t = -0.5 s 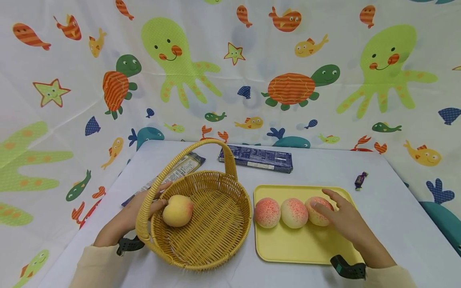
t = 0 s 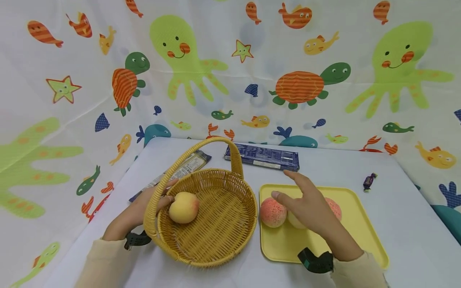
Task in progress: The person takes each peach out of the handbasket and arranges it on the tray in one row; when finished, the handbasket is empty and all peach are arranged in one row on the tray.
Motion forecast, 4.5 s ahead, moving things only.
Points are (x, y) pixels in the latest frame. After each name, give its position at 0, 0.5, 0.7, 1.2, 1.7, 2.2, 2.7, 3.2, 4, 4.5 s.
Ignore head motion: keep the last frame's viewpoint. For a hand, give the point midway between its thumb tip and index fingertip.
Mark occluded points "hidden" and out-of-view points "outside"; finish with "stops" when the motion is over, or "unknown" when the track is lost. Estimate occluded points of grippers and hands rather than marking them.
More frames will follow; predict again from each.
yellow peach with red blush: (184, 207) (184, 207) (184, 207) (183, 207) (187, 208) (210, 201) (230, 195) (262, 195) (329, 199) (352, 202)
right hand: (274, 181) (203, 190) (191, 191) (178, 205) (180, 208) (200, 200) (220, 193) (253, 191) (320, 193) (344, 197)

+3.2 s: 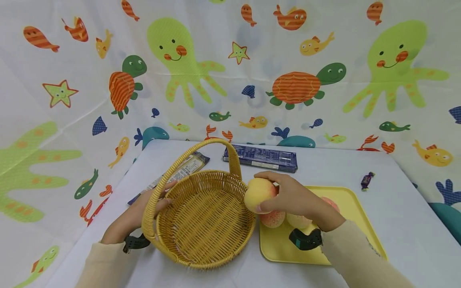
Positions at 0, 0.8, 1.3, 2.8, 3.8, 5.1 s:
yellow peach with red blush: (260, 196) (326, 198) (349, 202) (355, 211) stops
right hand: (251, 192) (317, 192) (341, 197) (348, 204) stops

